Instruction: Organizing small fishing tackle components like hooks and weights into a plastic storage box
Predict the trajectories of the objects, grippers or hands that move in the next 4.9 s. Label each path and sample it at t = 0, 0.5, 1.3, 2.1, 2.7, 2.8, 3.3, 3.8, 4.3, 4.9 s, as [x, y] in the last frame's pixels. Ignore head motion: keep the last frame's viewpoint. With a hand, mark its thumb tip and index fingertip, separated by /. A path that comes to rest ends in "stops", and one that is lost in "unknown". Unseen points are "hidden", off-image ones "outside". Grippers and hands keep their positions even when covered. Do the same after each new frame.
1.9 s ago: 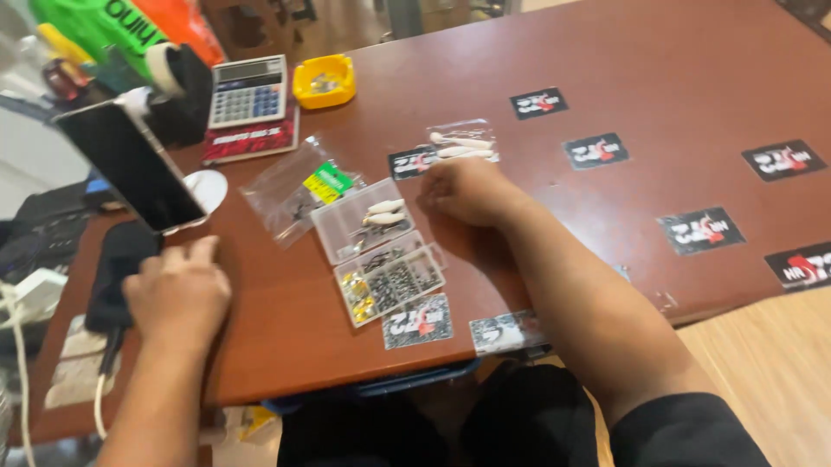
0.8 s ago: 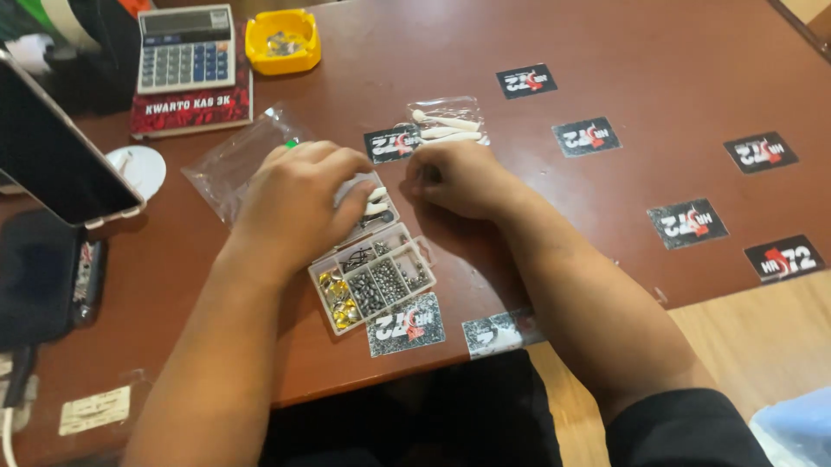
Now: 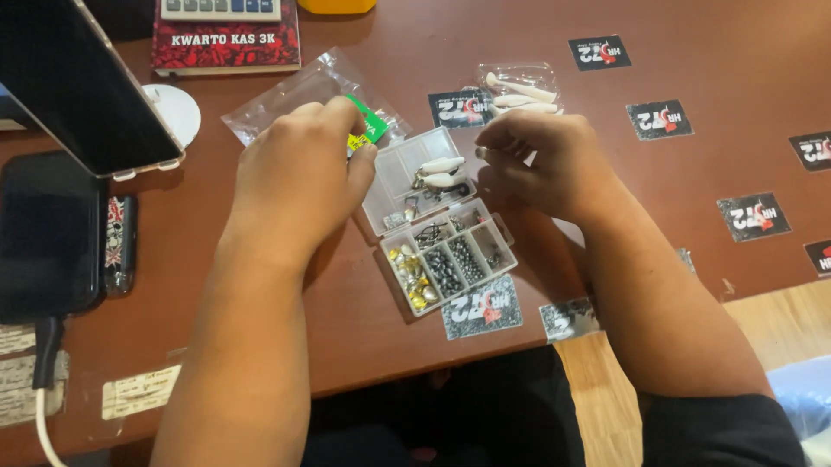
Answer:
small metal swivel: [482, 152] [462, 147] [471, 148] [466, 161] [461, 169] [464, 168] hidden hidden hidden hidden
left hand: [365, 151]/[354, 136] [399, 195]/[396, 191] [415, 200]/[404, 191] [370, 164]/[361, 173] [351, 164]/[346, 178] [350, 163]/[347, 181] [328, 139]/[315, 128] [320, 138]/[310, 131] [357, 163]/[362, 164] [372, 258]/[366, 268]
right hand: [488, 156]/[480, 146] [476, 142]/[458, 137] [481, 146]/[475, 148] [477, 154]/[472, 156] [467, 169]/[462, 166] [470, 169]/[462, 166] [408, 183]/[410, 189] [370, 186]/[365, 187] [429, 215]/[418, 219] [492, 200]/[466, 214]

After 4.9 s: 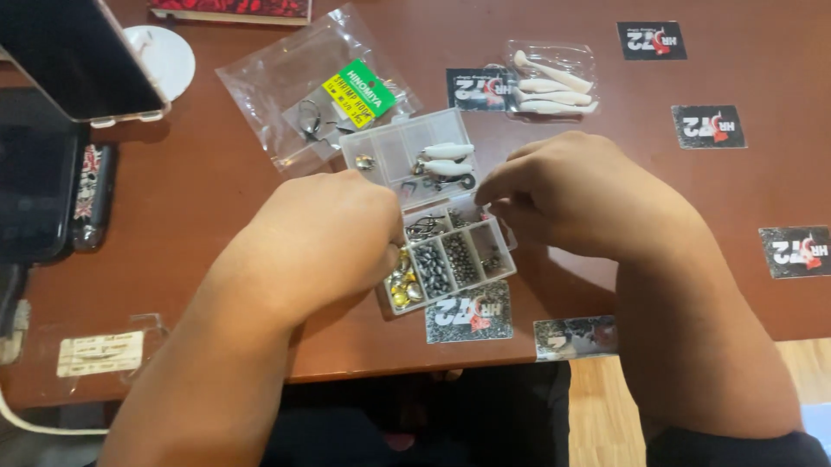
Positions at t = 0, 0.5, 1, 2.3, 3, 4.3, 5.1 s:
left hand: [368, 249]/[362, 257] [376, 249]/[373, 267] [427, 241]/[411, 249] [423, 224]/[411, 231] [464, 247]/[451, 244] [457, 246]/[450, 252] [464, 239]/[456, 248]
right hand: [512, 200]/[481, 211] [510, 214]/[468, 223] [530, 253]/[514, 259] [526, 220]/[525, 235] [507, 196]/[549, 175] [526, 176]/[523, 152] [522, 178]/[514, 152]

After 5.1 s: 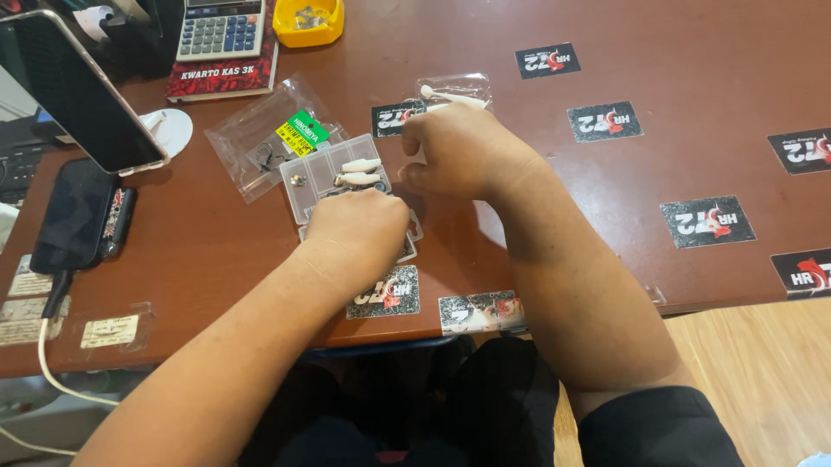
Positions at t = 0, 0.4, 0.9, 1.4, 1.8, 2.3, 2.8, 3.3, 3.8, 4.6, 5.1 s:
left hand: [385, 226]/[382, 234] [382, 231]/[385, 235] [389, 228]/[392, 230] [388, 231]/[390, 236] [355, 190]/[357, 194] [355, 162]/[354, 160] [346, 166]/[344, 170] [341, 167]/[339, 171] [340, 169]/[337, 174] [357, 187]/[355, 182] [356, 182]/[344, 190]
right hand: [412, 172]/[410, 156] [412, 171]/[407, 154] [411, 175]/[404, 155] [415, 177]/[410, 160] [419, 189]/[405, 189] [386, 225]/[409, 232] [420, 241]/[425, 252] [448, 251]/[430, 253] [413, 245]/[421, 245] [360, 186]/[378, 189] [362, 186]/[373, 191]

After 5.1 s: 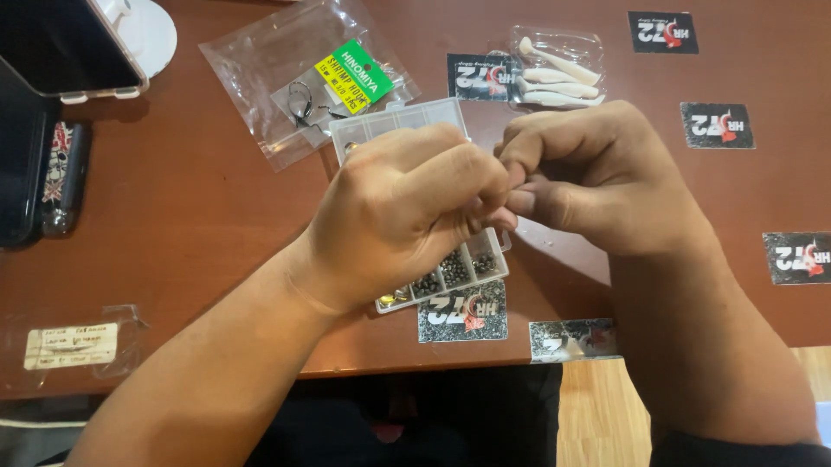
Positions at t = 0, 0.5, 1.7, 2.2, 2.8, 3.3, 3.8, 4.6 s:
tiny metal split ring: [512, 188] [478, 177] hidden hidden [480, 150] hidden hidden hidden
small metal spinner blade: hidden hidden hidden hidden [491, 180] [511, 148] [481, 113] hidden
left hand: [517, 202]/[488, 208] [493, 182]/[461, 185] [495, 189]/[473, 187] [493, 172]/[481, 171] [485, 149]/[466, 155] [510, 161]/[491, 171] [484, 118]/[472, 131] [469, 133]/[477, 120]
right hand: [504, 199]/[506, 202] [526, 195]/[494, 174] [383, 253]/[383, 253] [471, 208]/[502, 231] [499, 187]/[486, 171] [530, 158]/[508, 132] [669, 144]/[486, 109] [672, 143]/[491, 114]

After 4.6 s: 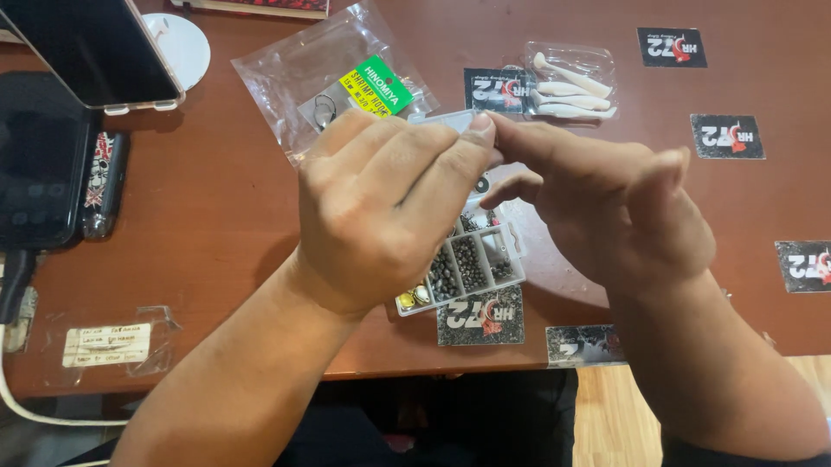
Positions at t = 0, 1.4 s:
left hand: [479, 148]/[486, 135] [507, 172]/[506, 174]
right hand: [676, 157]/[499, 128] [520, 169]/[524, 147]

